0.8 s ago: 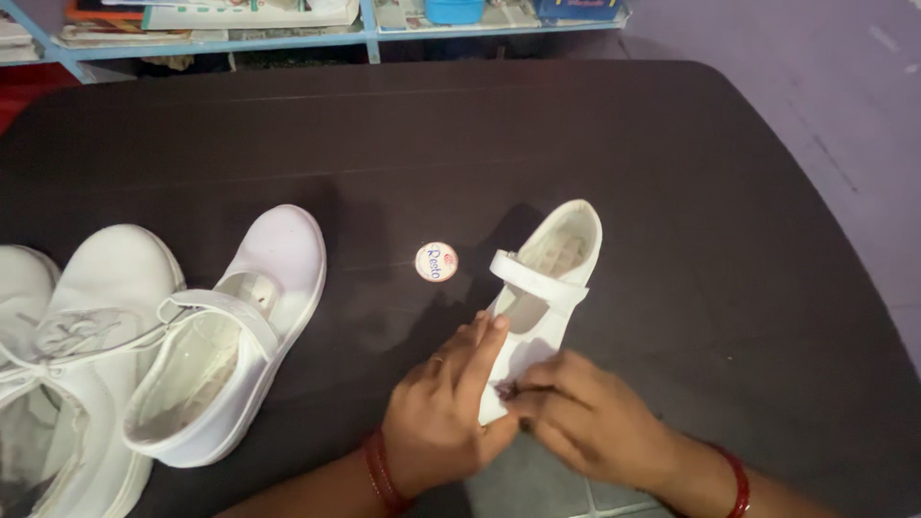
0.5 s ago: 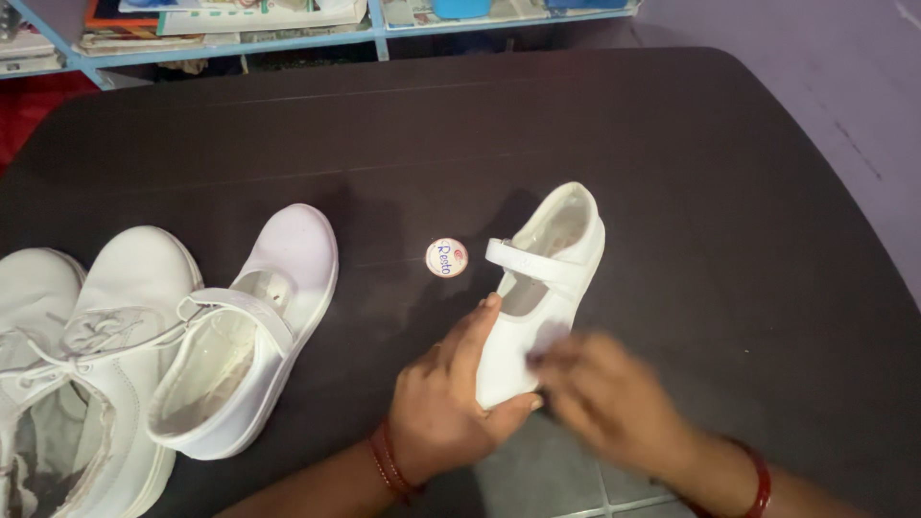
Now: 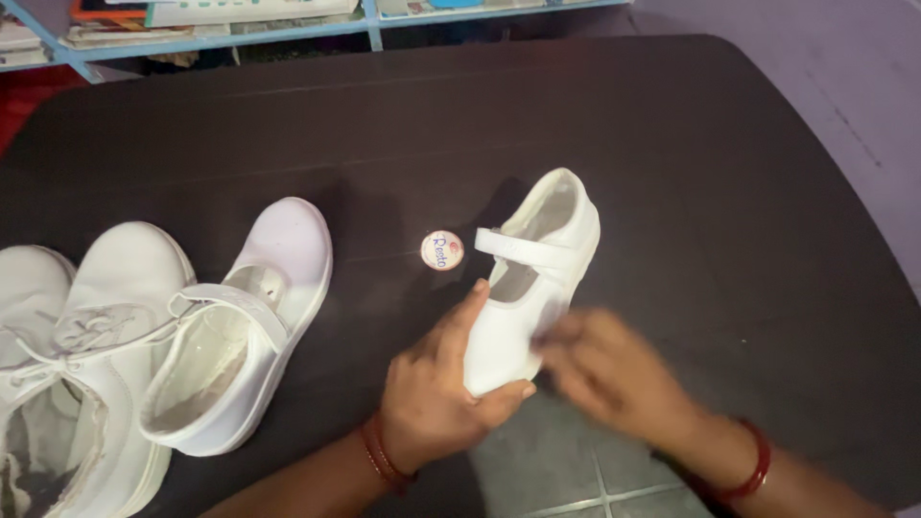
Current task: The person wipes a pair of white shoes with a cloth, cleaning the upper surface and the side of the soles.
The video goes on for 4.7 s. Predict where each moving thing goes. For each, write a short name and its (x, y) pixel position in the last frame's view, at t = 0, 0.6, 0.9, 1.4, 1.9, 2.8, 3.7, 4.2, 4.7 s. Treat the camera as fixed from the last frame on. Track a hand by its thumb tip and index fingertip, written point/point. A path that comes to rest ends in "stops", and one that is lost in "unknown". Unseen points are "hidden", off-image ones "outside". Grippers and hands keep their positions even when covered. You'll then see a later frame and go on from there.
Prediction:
white strap shoe: (531, 281) (534, 289) (537, 292) (539, 296) (550, 296) (544, 300) (545, 299) (542, 293) (531, 284)
small dark cloth: (541, 344) (541, 333) (555, 323) (549, 333) (556, 318) (618, 257) (583, 258) (597, 264) (564, 308)
left hand: (520, 389)/(475, 288) (519, 394)/(481, 293) (520, 394)/(482, 294) (525, 399)/(488, 303) (526, 405)/(506, 318) (521, 402)/(502, 314) (520, 402)/(503, 314) (522, 400)/(491, 304) (513, 387)/(470, 290)
right hand: (556, 367)/(544, 345) (561, 352)/(548, 332) (568, 350)/(554, 330) (567, 350)/(555, 331) (560, 351)/(554, 333) (621, 287)/(622, 276) (602, 290)/(593, 275) (605, 311)/(595, 287) (572, 355)/(566, 341)

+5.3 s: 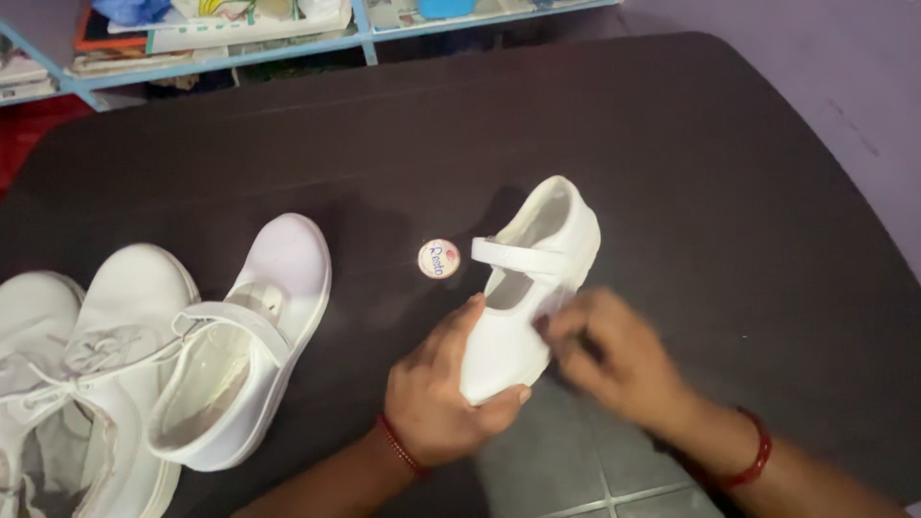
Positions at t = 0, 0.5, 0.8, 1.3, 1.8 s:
small dark cloth: (544, 325) (550, 301) (543, 315) (537, 363) (508, 384)
left hand: (518, 389)/(474, 298) (524, 394)/(488, 312) (520, 396)/(493, 311) (515, 398)/(491, 303) (521, 404)/(487, 301)
right hand: (564, 347)/(557, 332) (560, 326)/(551, 310) (556, 334)/(547, 318) (543, 380)/(542, 368) (537, 401)/(523, 388)

